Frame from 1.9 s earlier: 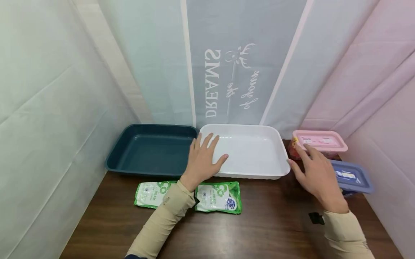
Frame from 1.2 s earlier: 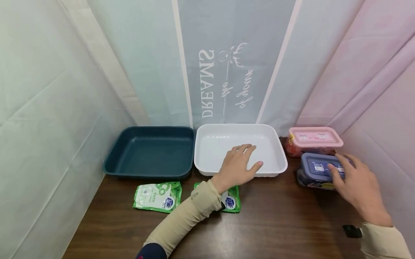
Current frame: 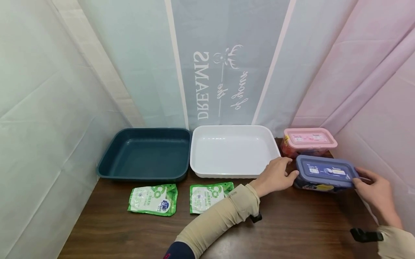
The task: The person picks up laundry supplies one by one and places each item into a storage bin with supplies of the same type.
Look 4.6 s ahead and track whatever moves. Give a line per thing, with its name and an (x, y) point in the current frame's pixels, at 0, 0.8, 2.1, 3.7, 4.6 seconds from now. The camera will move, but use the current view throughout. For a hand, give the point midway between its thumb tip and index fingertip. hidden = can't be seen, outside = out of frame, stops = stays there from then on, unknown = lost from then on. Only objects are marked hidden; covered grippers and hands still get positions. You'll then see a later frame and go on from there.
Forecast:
blue lidded laundry pod box: (325, 174) (319, 178) (319, 179) (299, 158) (267, 148)
left hand: (300, 167) (303, 173) (297, 171) (277, 152) (249, 143)
right hand: (359, 174) (360, 178) (359, 182) (340, 157) (305, 146)

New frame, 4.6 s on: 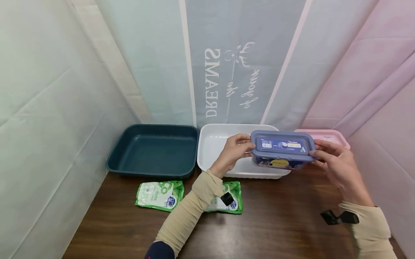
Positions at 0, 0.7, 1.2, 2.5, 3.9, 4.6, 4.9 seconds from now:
blue lidded laundry pod box: (282, 149) (264, 149) (257, 149) (245, 141) (242, 136) stops
left hand: (258, 143) (242, 144) (236, 144) (226, 136) (224, 130) stops
right hand: (317, 148) (295, 145) (285, 146) (272, 137) (267, 131) stops

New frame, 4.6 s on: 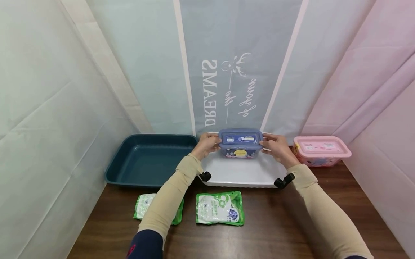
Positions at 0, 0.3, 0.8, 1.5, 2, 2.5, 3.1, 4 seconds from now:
pink lidded laundry pod box: (321, 151) (321, 151) (321, 151) (321, 151) (321, 151) (319, 152) (322, 160) (327, 173)
left hand: (223, 138) (223, 138) (224, 138) (223, 137) (226, 135) (247, 148) (274, 169) (296, 185)
right hand: (265, 138) (265, 138) (264, 138) (273, 137) (313, 135) (321, 147) (323, 155) (328, 169)

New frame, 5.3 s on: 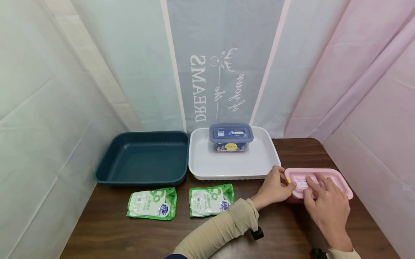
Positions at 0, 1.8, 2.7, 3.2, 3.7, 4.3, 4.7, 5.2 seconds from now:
pink lidded laundry pod box: (317, 186) (311, 192) (297, 184) (284, 174) (270, 164) (253, 153) (244, 148) (239, 147)
left hand: (295, 180) (288, 188) (272, 178) (258, 166) (244, 155) (226, 147) (217, 144) (213, 143)

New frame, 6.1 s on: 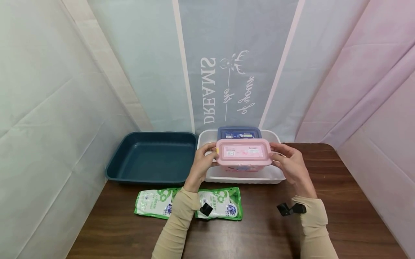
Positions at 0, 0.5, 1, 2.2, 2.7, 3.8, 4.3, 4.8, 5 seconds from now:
left hand: (221, 150) (221, 152) (221, 153) (221, 154) (221, 154) (217, 167) (216, 188) (214, 195) (212, 195)
right hand: (273, 150) (272, 153) (270, 155) (270, 157) (270, 157) (263, 157) (246, 184) (238, 201) (238, 201)

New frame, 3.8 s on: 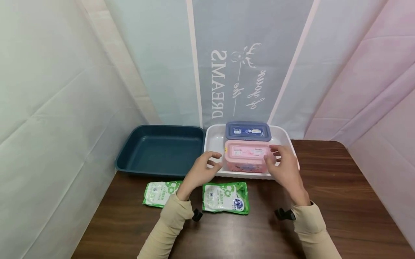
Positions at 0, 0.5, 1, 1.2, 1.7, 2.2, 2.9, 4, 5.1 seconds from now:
green and white detergent pouch: (225, 198) (225, 198) (225, 198) (225, 198) (227, 200) (229, 201) (231, 203) (229, 189) (227, 171)
left hand: (225, 161) (224, 182) (221, 189) (219, 189) (221, 195) (222, 198) (224, 203) (222, 190) (219, 175)
right hand: (272, 153) (254, 179) (245, 195) (245, 195) (247, 195) (249, 192) (250, 188) (247, 182) (239, 174)

